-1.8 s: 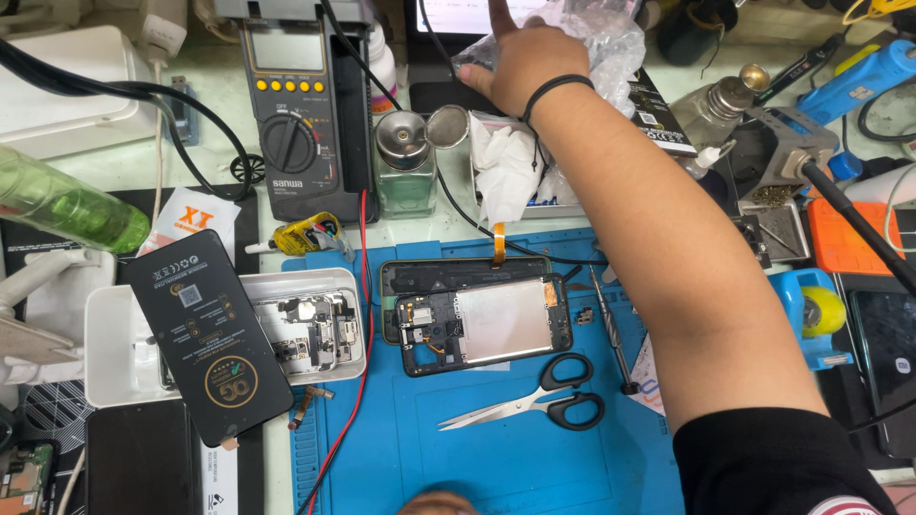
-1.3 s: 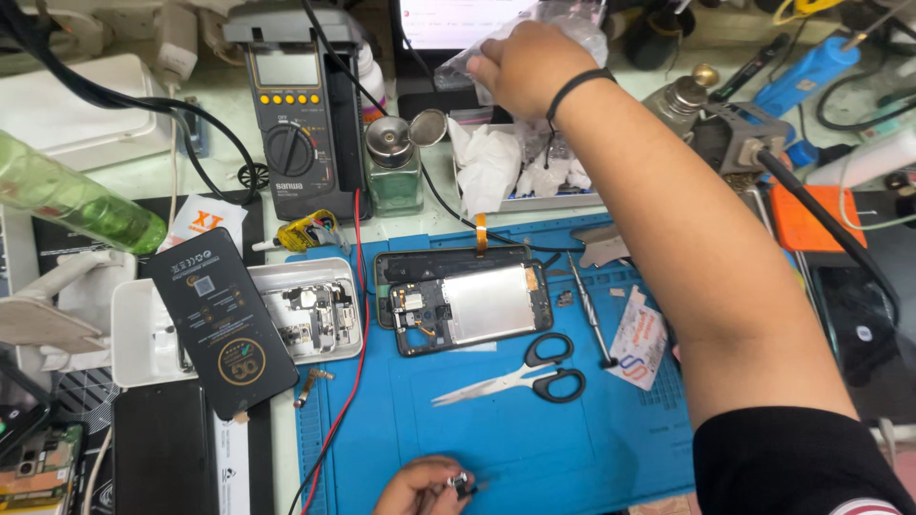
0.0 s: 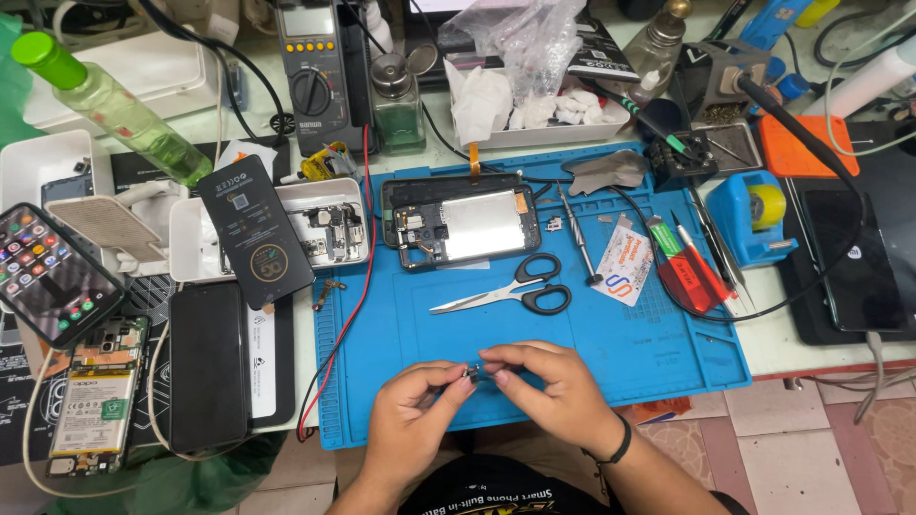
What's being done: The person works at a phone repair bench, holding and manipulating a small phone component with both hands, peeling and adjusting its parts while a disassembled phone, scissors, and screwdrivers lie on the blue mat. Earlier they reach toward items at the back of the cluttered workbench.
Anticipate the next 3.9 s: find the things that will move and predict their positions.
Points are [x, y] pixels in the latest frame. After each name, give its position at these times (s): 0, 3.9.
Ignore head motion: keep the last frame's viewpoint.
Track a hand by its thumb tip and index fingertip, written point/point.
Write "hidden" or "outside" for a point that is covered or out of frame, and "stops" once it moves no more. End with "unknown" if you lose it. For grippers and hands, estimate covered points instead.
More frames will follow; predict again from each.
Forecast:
small dark phone component: [475, 372] [491, 411]
left hand: [464, 387]/[467, 372] [485, 410]/[491, 397]
right hand: [498, 378]/[486, 354] [450, 17]/outside

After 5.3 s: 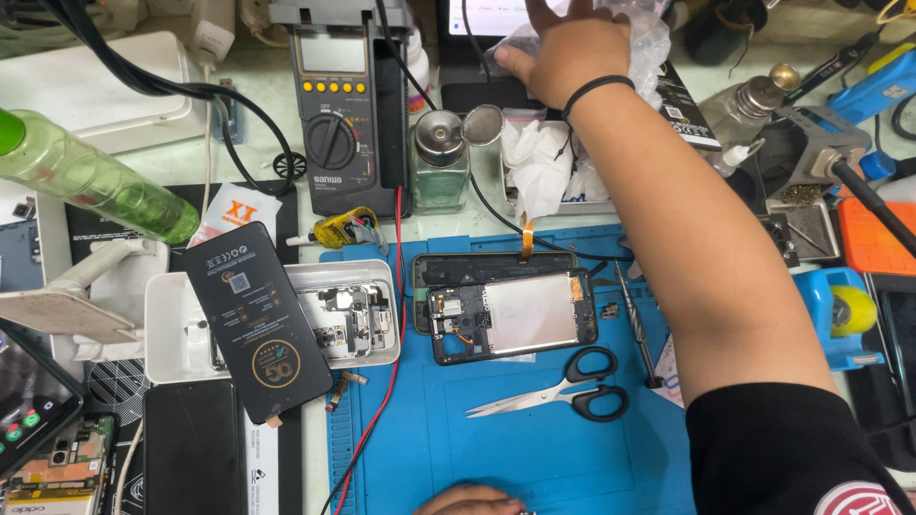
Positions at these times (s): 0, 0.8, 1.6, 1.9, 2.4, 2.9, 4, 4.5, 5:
left hand: outside/[519, 504] [502, 492]/[501, 474] [503, 484]/[501, 460] [508, 482]/[505, 459] [515, 496]/[513, 470] [511, 485]/[509, 460] [507, 488]/[504, 464] [508, 488]/[484, 465] [500, 481]/[461, 486]
right hand: [495, 50]/outside [625, 450]/[610, 412] [545, 472]/[535, 437] [535, 490]/[527, 448] [541, 491]/[527, 459] [534, 490]/[527, 465] [547, 478]/[539, 459] [535, 480]/[528, 464] [533, 483]/[529, 467]

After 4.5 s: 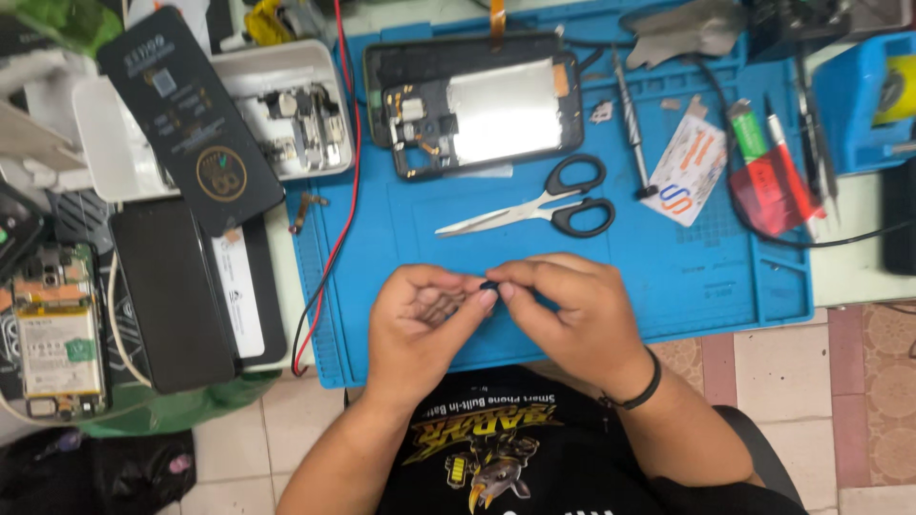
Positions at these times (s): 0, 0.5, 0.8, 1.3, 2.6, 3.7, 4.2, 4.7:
small dark phone component: [490, 288] [488, 290] [494, 292] [502, 300] [503, 309] [501, 310] [498, 307] [498, 301]
left hand: [483, 302]/[459, 281] [477, 298]/[438, 303] stops
right hand: [506, 288]/[499, 273] [504, 292]/[500, 276] [516, 299]/[500, 279] [516, 303]/[501, 286] [515, 314]/[505, 297] [514, 310]/[504, 296] [511, 310]/[500, 291] [509, 303]/[497, 285]

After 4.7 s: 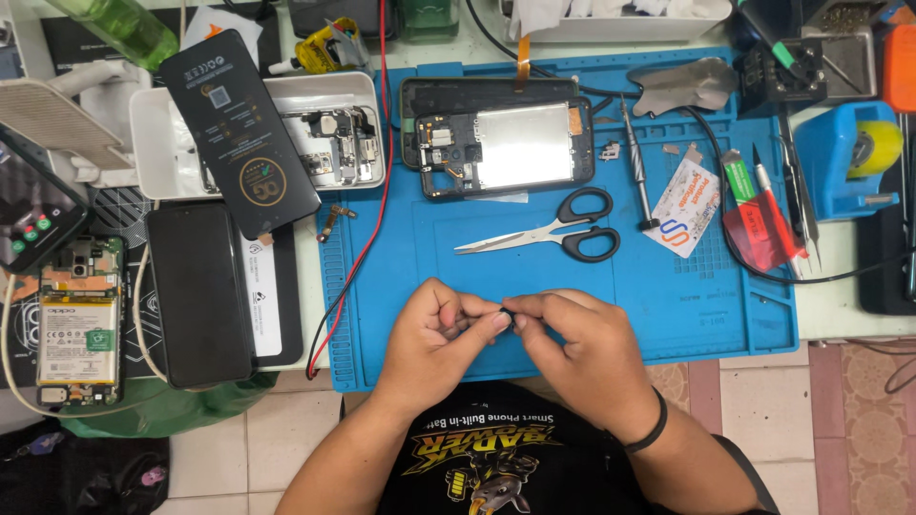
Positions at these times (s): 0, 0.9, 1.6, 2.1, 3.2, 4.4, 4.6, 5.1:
small dark phone component: [508, 318] [509, 320] [508, 313] [504, 310] [541, 348] stops
left hand: [496, 320]/[454, 320] [496, 319]/[455, 322] [494, 315]/[453, 317] [490, 312]/[447, 314] [513, 362]/[445, 350] [516, 362]/[448, 368] stops
right hand: [520, 320]/[509, 302] [521, 322]/[513, 306] [520, 315]/[515, 301] [515, 313]/[513, 299] [565, 342]/[561, 316] [560, 344]/[558, 318] [558, 346]/[553, 320] [551, 349]/[547, 329]

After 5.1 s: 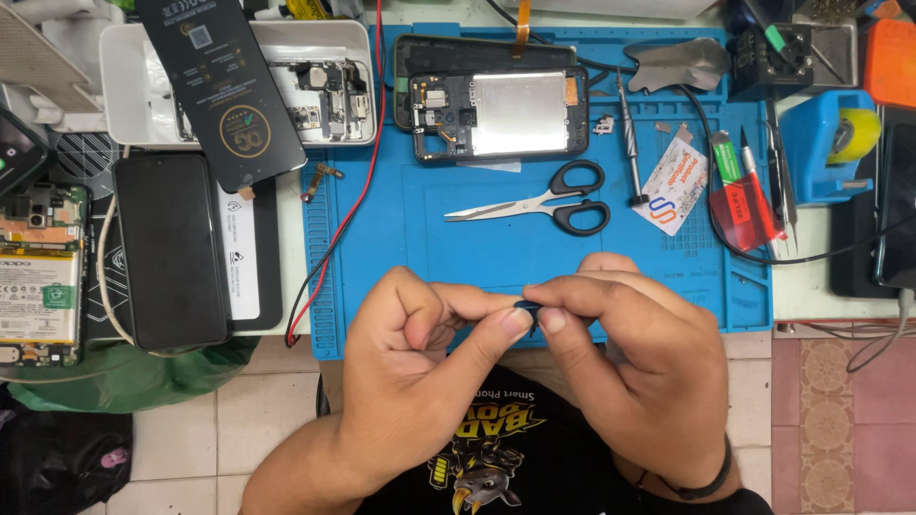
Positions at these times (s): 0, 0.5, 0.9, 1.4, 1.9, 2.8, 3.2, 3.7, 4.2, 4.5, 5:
left hand: [505, 326]/[436, 331] [501, 328]/[434, 330] [503, 329]/[435, 337] [504, 330]/[439, 341] [504, 313]/[440, 342] [493, 320]/[433, 328] [499, 324]/[439, 335] [503, 333]/[440, 348] [498, 334]/[433, 346] [497, 331]/[433, 349] [501, 327]/[439, 354]
right hand: [544, 309]/[542, 289] [540, 312]/[540, 292] [539, 311]/[539, 294] [540, 314]/[537, 298] [531, 302]/[530, 288] [532, 313]/[521, 288] [533, 311]/[528, 292] [537, 317]/[536, 306] [531, 325]/[534, 314] [530, 322]/[530, 308] [529, 315]/[530, 304]

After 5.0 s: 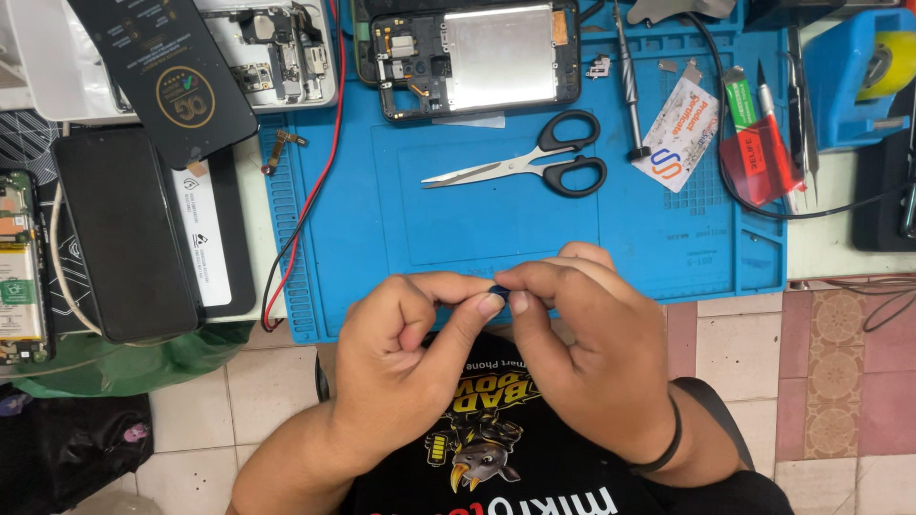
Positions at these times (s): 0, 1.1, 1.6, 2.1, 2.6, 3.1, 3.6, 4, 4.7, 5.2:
small dark phone component: [499, 293] [509, 244] [512, 247] [530, 255] [541, 259] [545, 261] [545, 263] [542, 265] [547, 273] [549, 280]
left hand: [482, 303]/[414, 336] [505, 281]/[498, 245] [510, 271]/[501, 232] [516, 287]/[520, 241] [529, 288]/[532, 247] [534, 292]/[535, 250] [536, 290]/[536, 251] [533, 292]/[534, 252] [538, 297]/[537, 253] [542, 305]/[538, 260]
right hand: [512, 290]/[511, 278] [524, 244]/[518, 225] [523, 247]/[518, 227] [537, 256]/[537, 241] [545, 260]/[544, 246] [548, 262]/[547, 249] [550, 262]/[547, 250] [547, 260]/[547, 246] [561, 270]/[555, 250] [560, 287]/[556, 254]

